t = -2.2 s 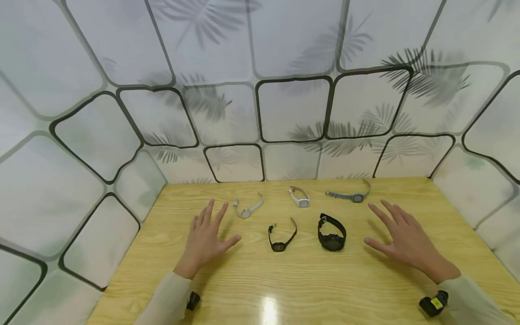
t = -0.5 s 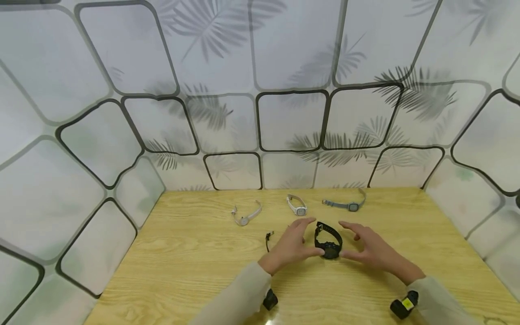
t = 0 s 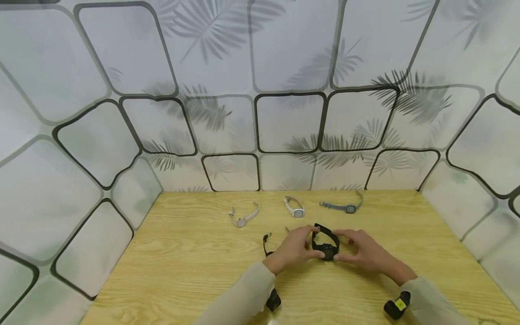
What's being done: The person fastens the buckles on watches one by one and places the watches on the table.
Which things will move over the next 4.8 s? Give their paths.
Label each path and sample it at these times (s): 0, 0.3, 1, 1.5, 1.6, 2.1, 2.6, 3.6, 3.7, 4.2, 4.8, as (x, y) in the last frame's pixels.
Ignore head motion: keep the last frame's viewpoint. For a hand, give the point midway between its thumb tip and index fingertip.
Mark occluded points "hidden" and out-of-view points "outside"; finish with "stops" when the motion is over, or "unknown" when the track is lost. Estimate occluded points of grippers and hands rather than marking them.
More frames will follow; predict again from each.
left hand: (321, 241) (322, 244) (321, 246) (320, 237) (319, 235) (317, 232) (317, 227) (319, 228) (319, 228) (322, 230) (325, 235)
right hand: (332, 244) (331, 245) (331, 244) (332, 241) (332, 240) (332, 238) (332, 237) (337, 225) (337, 224) (337, 225) (338, 228)

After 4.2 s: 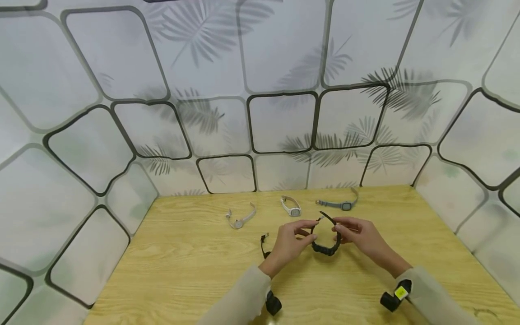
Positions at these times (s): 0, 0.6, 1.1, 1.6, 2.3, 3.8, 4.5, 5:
large black sports watch: (325, 247) (328, 252) (328, 253) (328, 255) (324, 255) (316, 247) stops
left hand: (318, 228) (321, 233) (317, 233) (318, 232) (315, 228) (308, 224) stops
right hand: (333, 223) (334, 226) (334, 226) (334, 226) (330, 229) (322, 231) (319, 230) (318, 229)

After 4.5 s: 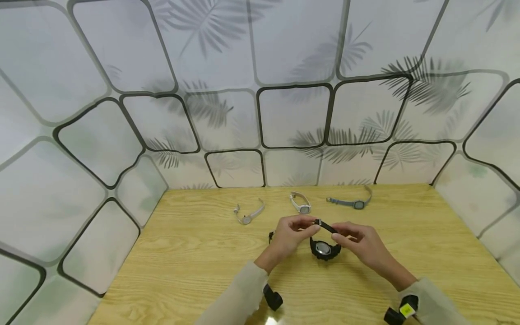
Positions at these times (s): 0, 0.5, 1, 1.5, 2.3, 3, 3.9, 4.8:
left hand: (318, 223) (318, 223) (318, 226) (314, 222) (313, 220) (316, 226) (321, 227) (329, 228)
right hand: (330, 230) (328, 229) (324, 230) (325, 232) (325, 231) (323, 234) (327, 230) (322, 216)

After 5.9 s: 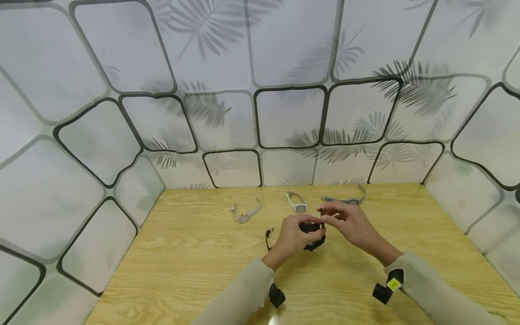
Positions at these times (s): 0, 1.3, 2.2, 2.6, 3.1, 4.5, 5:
left hand: (324, 226) (327, 227) (324, 224) (322, 225) (319, 225) (311, 227) (313, 229)
right hand: (318, 213) (333, 209) (325, 215) (327, 213) (329, 212) (327, 215) (323, 221)

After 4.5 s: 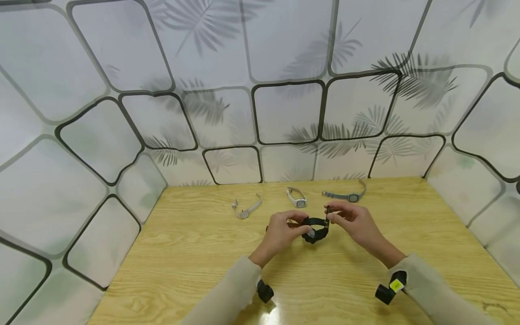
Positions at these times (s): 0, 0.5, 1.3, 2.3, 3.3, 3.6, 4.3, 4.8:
right hand: (326, 211) (322, 216) (315, 226) (322, 223) (320, 226) (320, 227) (326, 217) (326, 215)

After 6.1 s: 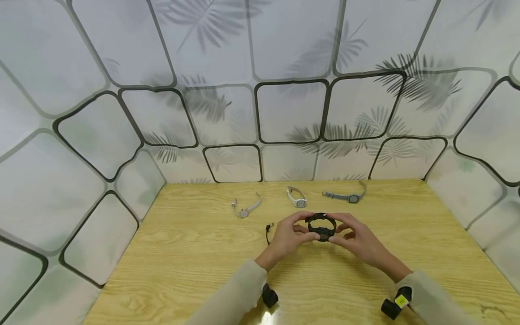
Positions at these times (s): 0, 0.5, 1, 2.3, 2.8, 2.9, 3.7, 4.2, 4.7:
left hand: (317, 224) (321, 225) (323, 224) (326, 223) (325, 223) (324, 221) (291, 212) (268, 216) (266, 220)
right hand: (328, 225) (330, 225) (331, 226) (334, 225) (333, 224) (334, 223) (325, 215) (312, 222) (301, 227)

